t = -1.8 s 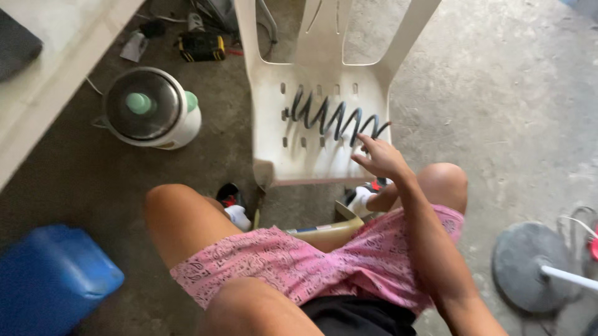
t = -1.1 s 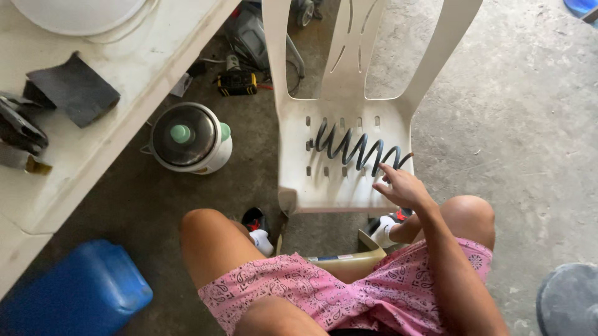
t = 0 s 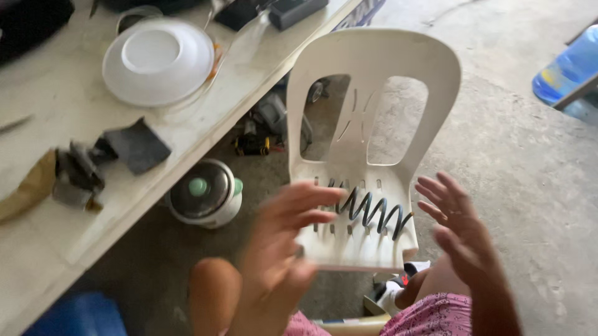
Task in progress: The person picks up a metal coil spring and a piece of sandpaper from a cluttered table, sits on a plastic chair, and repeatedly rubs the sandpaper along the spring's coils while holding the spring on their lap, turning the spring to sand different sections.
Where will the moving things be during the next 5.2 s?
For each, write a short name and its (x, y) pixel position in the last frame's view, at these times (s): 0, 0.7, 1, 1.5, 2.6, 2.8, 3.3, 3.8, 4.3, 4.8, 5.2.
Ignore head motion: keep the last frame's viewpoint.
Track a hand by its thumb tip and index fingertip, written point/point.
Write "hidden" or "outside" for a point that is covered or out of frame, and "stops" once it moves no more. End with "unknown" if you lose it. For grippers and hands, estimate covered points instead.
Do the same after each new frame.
dark metal coil spring: (368, 209) (368, 209) (368, 209) (368, 209) (368, 209) (368, 209) (379, 200) (368, 218) (335, 223) (337, 224) (319, 227)
dark gray sandpaper sheet: (138, 147) (138, 147) (138, 147) (138, 147) (138, 147) (138, 147) (138, 147) (138, 147) (138, 147) (138, 147) (253, 125)
left hand: (305, 264)/(312, 213) (240, 229)/(239, 127) outside/(218, 189) unknown
right hand: (435, 227)/(437, 178) outside/(549, 160) outside outside (391, 215)/(397, 178) (371, 217)/(397, 190) (379, 208)/(390, 212) (378, 211)/(375, 210) (364, 200)/(375, 189) (142, 178)/(145, 125) (280, 135)/(283, 132)

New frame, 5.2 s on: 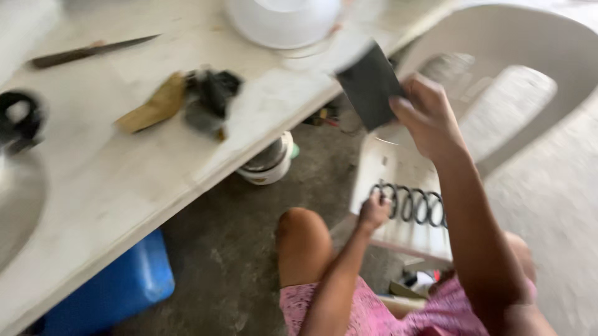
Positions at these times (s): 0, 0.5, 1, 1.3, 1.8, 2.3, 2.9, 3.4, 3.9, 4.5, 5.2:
dark metal coil spring: (413, 204) (455, 203) (466, 208) (460, 202) (529, 209) (577, 211) (579, 205) (497, 201) (472, 201) (472, 197) (454, 195)
dark gray sandpaper sheet: (371, 86) (490, 216) (512, 229) (519, 225) (547, 225) (546, 239) (473, 232) (452, 260) (453, 243) (485, 216) (464, 244)
left hand: (394, 192)/(388, 192) (373, 211)/(375, 200) (362, 196)/(362, 192) (364, 195)/(364, 199) (406, 209)/(410, 182) (447, 199)/(442, 195) (445, 236)/(448, 227) (431, 256)/(425, 255) (429, 260)/(421, 260) (430, 242)/(426, 244) (423, 241)/(424, 238)
right hand: (394, 102)/(397, 100) (504, 222)/(491, 203) (519, 232)/(511, 213) (531, 238)/(507, 212) (561, 251)/(533, 214) (548, 245)/(526, 222) (482, 235)/(467, 223) (456, 263)/(441, 244) (439, 251)/(440, 226) (474, 238)/(471, 215) (461, 258)/(455, 239)

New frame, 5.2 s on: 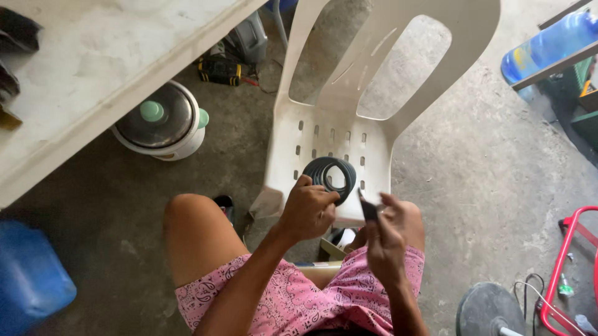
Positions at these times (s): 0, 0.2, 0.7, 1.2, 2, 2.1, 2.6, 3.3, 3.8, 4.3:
dark metal coil spring: (330, 179) (331, 193) (314, 184) (326, 197) (330, 195) (331, 200) (338, 197) (342, 206) (358, 206) (332, 161)
dark gray sandpaper sheet: (368, 209) (366, 213) (376, 230) (366, 218) (367, 232) (364, 222) (366, 230) (368, 220) (387, 214) (354, 225)
left hand: (332, 209)/(334, 205) (334, 238)/(338, 227) (321, 216)/(318, 217) (340, 235)/(330, 234) (347, 240)/(344, 225) (346, 242)/(339, 228) (351, 248)/(331, 245) (342, 257)/(347, 203) (361, 232)/(368, 183) (334, 179)/(313, 173)
right hand: (366, 222)/(361, 203) (367, 218)/(361, 201) (386, 228)/(371, 212) (368, 224)/(364, 204) (372, 227)/(361, 215) (369, 229)/(363, 216) (376, 226)/(366, 213) (370, 220)/(362, 211) (397, 210)/(381, 200) (370, 213)/(354, 200)

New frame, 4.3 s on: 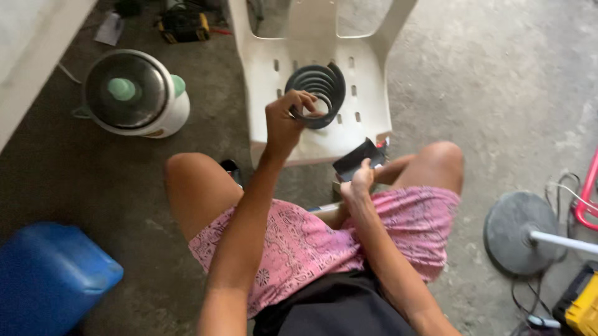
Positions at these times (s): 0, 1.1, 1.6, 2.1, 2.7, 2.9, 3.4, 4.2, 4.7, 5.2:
dark metal coil spring: (316, 94) (331, 99) (324, 105) (325, 101) (327, 106) (327, 107) (330, 103) (337, 110) (341, 107) (343, 110)
dark gray sandpaper sheet: (359, 160) (416, 123) (368, 85) (365, 87) (369, 85) (368, 80) (367, 133) (366, 91) (376, 106) (411, 128)
left hand: (322, 113)/(298, 112) (351, 120)/(327, 109) (357, 113)/(346, 116) (349, 105)/(340, 114) (348, 107)/(337, 117) (347, 107)/(338, 116) (347, 110)/(338, 118) (339, 118)/(325, 127) (355, 126)/(343, 125) (348, 126)/(339, 132)
right hand: (373, 143)/(355, 133) (426, 122)/(410, 108) (368, 104)/(363, 79) (367, 104)/(358, 81) (373, 104)/(365, 85) (370, 104)/(362, 84) (374, 135)/(372, 112) (379, 90)/(366, 82) (395, 98)/(370, 87) (444, 120)/(423, 92)

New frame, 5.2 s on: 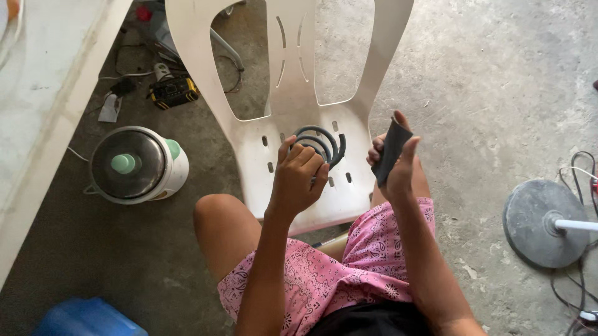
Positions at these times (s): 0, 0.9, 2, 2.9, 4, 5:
dark metal coil spring: (318, 150) (312, 152) (312, 151) (313, 155) (312, 151) (314, 166)
dark gray sandpaper sheet: (391, 151) (349, 157) (341, 164) (361, 152) (348, 151) (384, 166)
left hand: (326, 165)/(318, 171) (321, 170)/(318, 169) (319, 169)/(317, 170) (315, 173)/(312, 174) (322, 167)/(318, 169) (309, 188)/(308, 188)
right hand: (418, 140)/(395, 115) (345, 166)/(340, 155) (343, 164)/(337, 156) (346, 170)/(340, 156) (344, 164)/(336, 149) (397, 154)/(376, 148)

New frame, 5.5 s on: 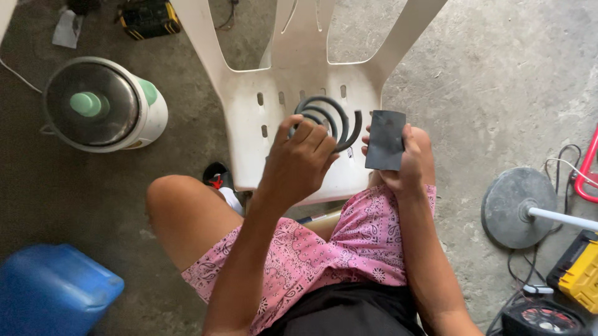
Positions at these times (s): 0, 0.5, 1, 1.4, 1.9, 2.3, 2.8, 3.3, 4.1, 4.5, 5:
dark metal coil spring: (323, 126) (314, 119) (313, 122) (312, 126) (309, 117) (307, 116) (306, 119) (306, 118) (317, 123) (321, 138) (337, 161)
dark gray sandpaper sheet: (385, 140) (380, 138) (381, 142) (370, 158) (362, 104) (359, 162) (359, 106) (349, 116) (367, 123) (376, 153) (403, 147)
left hand: (337, 156)/(326, 150) (348, 139)/(336, 138) (349, 142)/(336, 140) (347, 148)/(334, 147) (348, 136)/(337, 134) (348, 130)/(339, 129) (342, 133)/(336, 135) (342, 138)/(336, 140) (335, 150)/(330, 151) (333, 142)/(316, 159) (364, 137)/(345, 154)
right hand: (408, 126)/(379, 119) (391, 136)/(379, 126) (393, 144)/(385, 126) (392, 150)/(372, 136) (367, 111)/(362, 91) (368, 158)/(365, 131) (371, 115)/(363, 99) (362, 121)/(364, 94) (375, 136)/(369, 109) (398, 132)/(376, 120) (408, 123)/(397, 136)

